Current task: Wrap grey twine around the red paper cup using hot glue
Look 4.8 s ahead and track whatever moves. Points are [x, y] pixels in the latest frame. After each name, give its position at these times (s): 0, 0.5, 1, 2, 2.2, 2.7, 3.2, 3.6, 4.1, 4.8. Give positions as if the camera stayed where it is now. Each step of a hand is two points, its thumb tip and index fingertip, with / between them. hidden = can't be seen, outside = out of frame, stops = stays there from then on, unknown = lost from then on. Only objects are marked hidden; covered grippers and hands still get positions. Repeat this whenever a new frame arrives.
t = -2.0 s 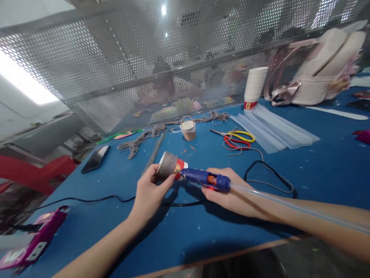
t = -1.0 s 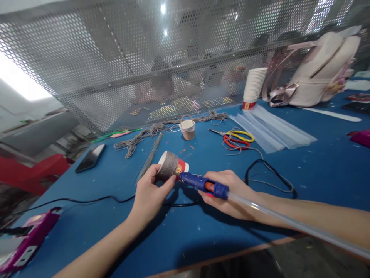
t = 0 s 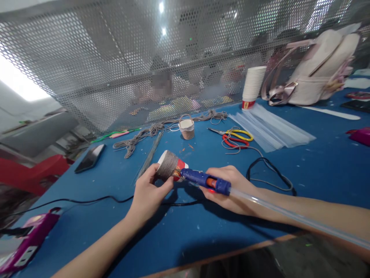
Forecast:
blue hot glue gun: [205, 180] [204, 181] [203, 185] [205, 181] [208, 175] [208, 172] [211, 168] [211, 167] [211, 169] [204, 192]
right hand: [203, 191]/[210, 194] [204, 191]/[206, 191] [203, 193]/[210, 195] [204, 189]/[212, 193] [206, 186]/[212, 189] [208, 182]/[211, 188] [207, 180]/[212, 184] [207, 179]/[216, 184] [208, 180]/[216, 185] [206, 199]/[213, 199]

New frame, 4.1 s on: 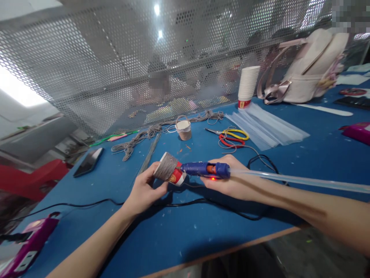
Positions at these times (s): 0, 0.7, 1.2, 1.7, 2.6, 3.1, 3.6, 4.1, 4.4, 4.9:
red paper cup wrapped in grey twine: [169, 168] [171, 168] [169, 167] [169, 167] [166, 164] [165, 165] [176, 181] stops
blue hot glue gun: [205, 169] [199, 192] [201, 186] [201, 183] [215, 155] [218, 155] stops
grey twine strand: [267, 164] [267, 164] [267, 164] [267, 164] [267, 164] [181, 180] [189, 184] stops
left hand: [169, 182]/[171, 173] [173, 179]/[173, 173] [171, 178]/[171, 173] [171, 178]/[172, 173] [168, 174]/[167, 167] [167, 177]/[165, 176] [182, 188]/[181, 178] [183, 188]/[181, 179] [182, 188]/[180, 183] [182, 189]/[179, 186]
right hand: [204, 180]/[212, 184] [203, 199]/[210, 198] [204, 193]/[211, 193] [204, 194]/[211, 193] [225, 156]/[214, 154] [184, 188]/[182, 174] [185, 180]/[187, 184] stops

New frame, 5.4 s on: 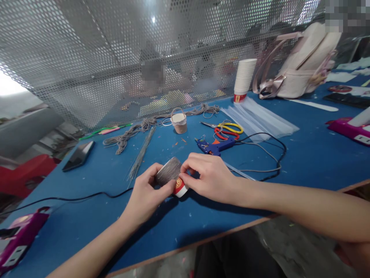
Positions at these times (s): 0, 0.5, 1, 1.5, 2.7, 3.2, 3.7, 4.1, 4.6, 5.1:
red paper cup wrapped in grey twine: [171, 175] [170, 174] [171, 173] [169, 171] [171, 170] [168, 166] [169, 164] [171, 168] [170, 169] [166, 160]
grey twine strand: [182, 174] [182, 173] [182, 173] [179, 175] [177, 176] [180, 173] [177, 177] [180, 169] [180, 167] [181, 204]
left hand: [176, 180]/[169, 181] [174, 181]/[169, 182] [173, 182]/[169, 183] [169, 184]/[165, 186] [171, 182]/[174, 165] [168, 175]/[168, 165] [170, 176]/[170, 163] [172, 177]/[174, 166] [169, 177]/[170, 175] [164, 172]/[161, 169]
right hand: [183, 173]/[184, 177] [183, 173]/[184, 175] [182, 174]/[184, 176] [176, 177]/[180, 156] [175, 178]/[180, 166] [185, 175]/[180, 166] [181, 179]/[177, 183] [182, 170]/[177, 175] [182, 168]/[178, 171] [191, 243]/[172, 230]

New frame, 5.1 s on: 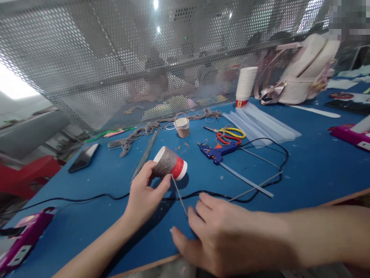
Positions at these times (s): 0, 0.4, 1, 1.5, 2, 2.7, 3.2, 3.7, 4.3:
blue hot glue gun: [216, 151] [211, 154] [202, 159] [199, 175] [198, 180] [202, 172] [203, 173] [207, 169] [209, 163]
grey twine strand: [184, 207] [205, 200] stops
right hand: [194, 247]/[175, 233] [227, 154]/[215, 152] [209, 172]/[202, 168] [200, 186]/[202, 185] [201, 187]/[201, 185] [202, 182]/[207, 184] [204, 182]/[209, 184] [207, 178]/[211, 181] [219, 165]/[213, 164]

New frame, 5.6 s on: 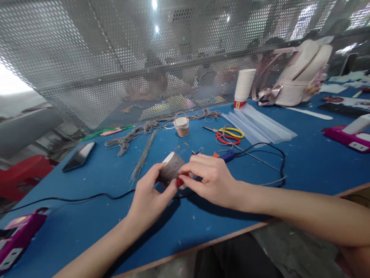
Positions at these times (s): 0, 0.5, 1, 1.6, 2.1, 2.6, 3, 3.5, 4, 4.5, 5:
grey twine strand: [180, 175] [182, 175] [183, 175] [183, 175] [183, 174] [183, 174] [184, 173] [185, 173] [187, 171] [187, 167] [188, 174]
left hand: [174, 178]/[175, 170] [174, 181]/[175, 173] [175, 180]/[173, 176] [172, 179]/[170, 179] [172, 181]/[169, 180] [174, 181]/[170, 180] [175, 180]/[168, 182] [174, 180]/[168, 182] [173, 182]/[169, 183] [162, 175]/[164, 177] [171, 176]/[170, 163]
right hand: [181, 174]/[181, 178] [185, 175]/[185, 180] [186, 175]/[187, 180] [185, 176]/[187, 179] [186, 176]/[188, 178] [186, 177]/[187, 178] [187, 176]/[187, 177] [187, 176]/[188, 177] [188, 175]/[188, 175] [185, 172]/[187, 168] [183, 185]/[181, 161]

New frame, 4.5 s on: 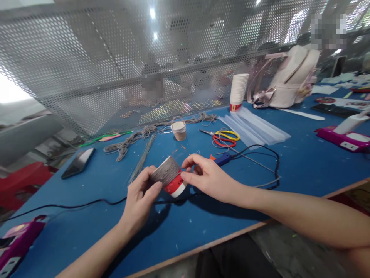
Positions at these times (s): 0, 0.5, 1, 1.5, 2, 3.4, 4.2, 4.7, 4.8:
red paper cup wrapped in grey twine: [169, 176] [171, 173] [170, 173] [166, 167] stops
blue hot glue gun: [222, 159] [222, 159] [222, 159] [222, 159] [204, 166] [202, 184] [201, 187] [204, 179] [204, 178]
grey twine strand: [182, 171] [183, 178] [180, 182] [174, 190] [255, 163] stops
left hand: [159, 180]/[161, 181] [167, 181]/[166, 167] [170, 184]/[169, 169] [166, 178]/[163, 168] stops
right hand: [181, 176]/[183, 173] [179, 189]/[177, 165] [178, 188]/[177, 170] [183, 212]/[181, 210] [214, 168]/[203, 164] [203, 194]/[204, 192] [204, 194]/[205, 193] [204, 189]/[207, 190] [204, 189]/[207, 190]

